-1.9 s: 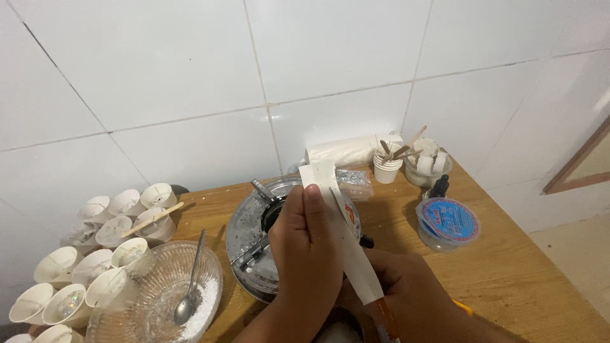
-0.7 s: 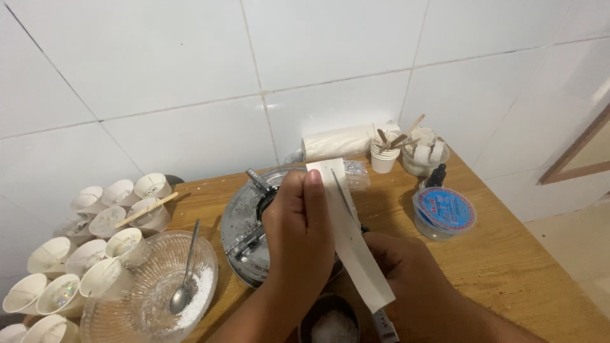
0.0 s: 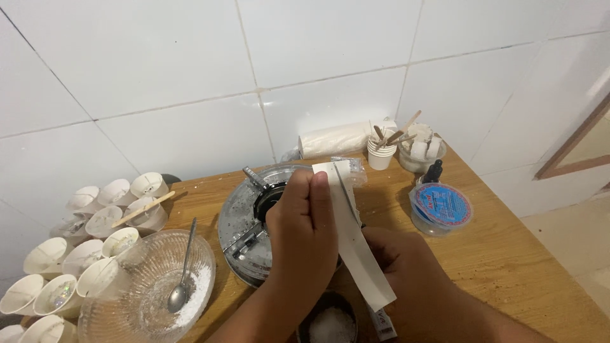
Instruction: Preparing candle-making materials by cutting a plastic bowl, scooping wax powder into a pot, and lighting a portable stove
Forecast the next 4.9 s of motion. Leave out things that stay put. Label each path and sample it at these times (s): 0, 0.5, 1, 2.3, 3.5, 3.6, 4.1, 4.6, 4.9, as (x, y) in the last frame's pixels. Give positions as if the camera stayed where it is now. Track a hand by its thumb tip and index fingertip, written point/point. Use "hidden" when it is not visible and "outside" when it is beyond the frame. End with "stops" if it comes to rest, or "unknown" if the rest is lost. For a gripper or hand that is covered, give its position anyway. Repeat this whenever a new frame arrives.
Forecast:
wide white paper strip: (353, 238) (366, 229) (373, 200) (410, 201) (416, 210) (415, 218) (417, 208) hidden hidden
narrow white paper strip: hidden hidden hidden (383, 167) (375, 207) (373, 210) (359, 196) (389, 182) (387, 180)
orange-handled scissors: (357, 218) (374, 203) (404, 227) (426, 254) stops
left hand: (320, 178)/(320, 208) (340, 168)/(336, 199) (354, 154)/(344, 181) (383, 170)/(390, 160) (352, 212)/(361, 211) (344, 212)/(347, 207) (322, 211)/(323, 205) (395, 200)/(402, 213) (386, 204)/(396, 215)
right hand: (323, 278)/(330, 269) (333, 269)/(345, 260) (373, 243)/(382, 246) (406, 189)/(407, 183) (392, 210)/(388, 204) (387, 215)/(386, 209) (387, 198)/(392, 199) (391, 203)/(401, 206) (394, 199)/(396, 197)

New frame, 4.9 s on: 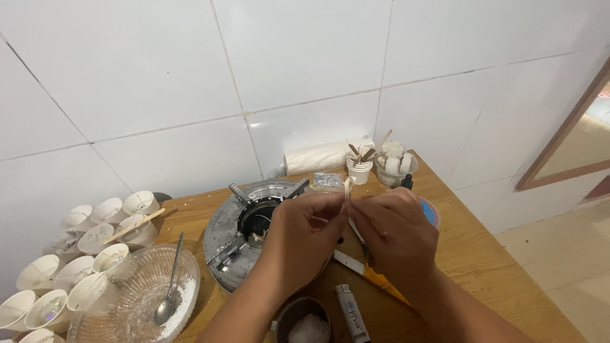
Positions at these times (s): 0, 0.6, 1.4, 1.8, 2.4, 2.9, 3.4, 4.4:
wide white paper strip: hidden hidden (383, 246) (383, 247) (372, 228) (363, 212) stops
narrow white paper strip: (347, 191) (355, 206) (352, 205) (344, 202) (328, 203) (275, 198) (250, 208) (301, 231)
white lighter: (352, 313) (352, 313) (352, 313) (352, 313) (352, 313) (352, 313) (352, 290) (347, 239)
left hand: (346, 212)/(353, 222) (349, 218)/(354, 230) (338, 212)/(341, 214) (314, 206)/(326, 204) (323, 197)/(323, 180) (267, 193)/(267, 179) (231, 223)/(227, 214) (274, 245)/(275, 242)
right hand: (354, 207)/(355, 206) (356, 211)/(365, 188) (370, 190)/(371, 210) (368, 191)/(364, 201) (351, 227)/(347, 220) (349, 236)/(365, 237) (351, 299)/(373, 289) (341, 213)/(348, 255)

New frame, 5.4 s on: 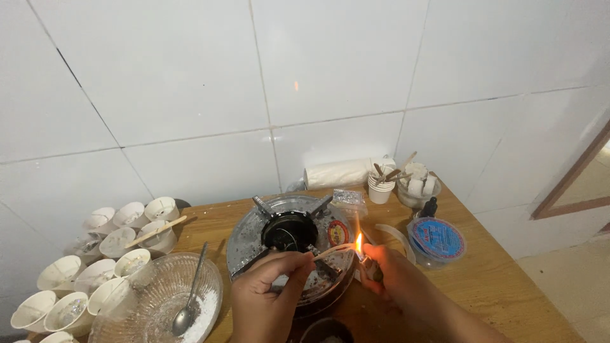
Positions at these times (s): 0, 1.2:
left hand: (309, 263)/(311, 261) (300, 256)/(303, 250)

